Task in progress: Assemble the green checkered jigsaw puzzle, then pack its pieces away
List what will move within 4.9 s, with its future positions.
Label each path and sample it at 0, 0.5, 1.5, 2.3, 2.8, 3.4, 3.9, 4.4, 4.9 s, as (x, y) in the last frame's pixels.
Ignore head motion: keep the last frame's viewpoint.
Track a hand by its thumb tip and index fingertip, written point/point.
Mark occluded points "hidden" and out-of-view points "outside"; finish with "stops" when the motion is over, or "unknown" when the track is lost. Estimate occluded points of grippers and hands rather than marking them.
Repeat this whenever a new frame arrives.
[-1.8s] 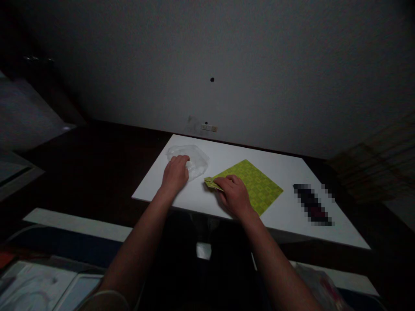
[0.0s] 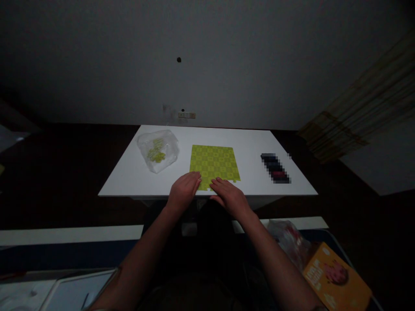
bunch of green puzzle pieces: hidden hidden (215, 165) (194, 183) (179, 196) (164, 155) stops
left hand: (199, 181)/(203, 178) (202, 196)/(209, 188) (208, 173)/(216, 165) (199, 175)/(201, 153) (153, 162)/(160, 153) (149, 161)/(160, 152) (205, 196)/(209, 185) (210, 193)/(218, 188) (211, 187)/(215, 190)
right hand: (212, 196)/(207, 187) (215, 196)/(207, 186) (222, 159)/(220, 149) (192, 171)/(198, 163) (190, 197)/(179, 200) (180, 177)/(173, 171) (216, 192)/(204, 181) (223, 200)/(216, 194) (227, 197)/(218, 194)

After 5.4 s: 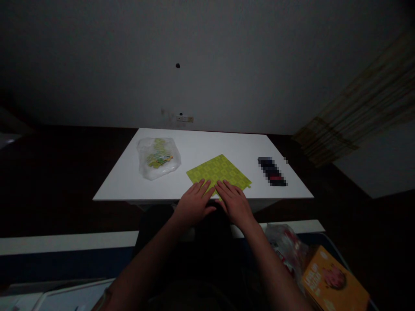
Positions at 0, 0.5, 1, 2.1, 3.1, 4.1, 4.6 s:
green checkered jigsaw puzzle: (219, 174) (218, 175) (220, 181) (224, 181) (225, 177) (229, 173) (229, 173)
bunch of colorful green-backed puzzle pieces: hidden hidden hidden hidden (227, 188) (207, 176) (206, 173)
left hand: (211, 204)/(214, 189) (201, 183)/(206, 176) (199, 201)/(209, 193) (195, 200)/(207, 192) (201, 197)/(211, 186) (200, 177)/(202, 175) (193, 168)/(198, 167)
right hand: (217, 199)/(211, 188) (223, 191)/(215, 183) (217, 200)/(210, 190) (213, 199)/(207, 188) (223, 190)/(219, 184) (214, 171)/(213, 171) (222, 170)/(215, 169)

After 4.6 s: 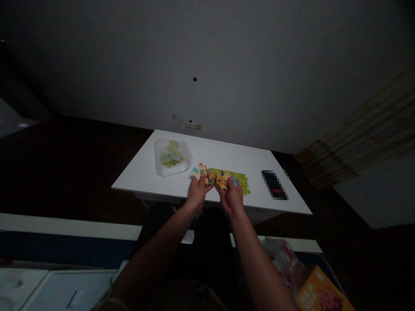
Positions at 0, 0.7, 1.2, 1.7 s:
bunch of colorful green-backed puzzle pieces: (214, 177) (210, 176) (207, 178) (172, 180)
left hand: (204, 171)/(207, 170) (211, 176)/(208, 173) (201, 172)/(206, 175) (159, 167)/(158, 155)
right hand: (230, 175)/(222, 174) (222, 172)/(221, 173) (213, 174)/(211, 173) (179, 187)/(171, 183)

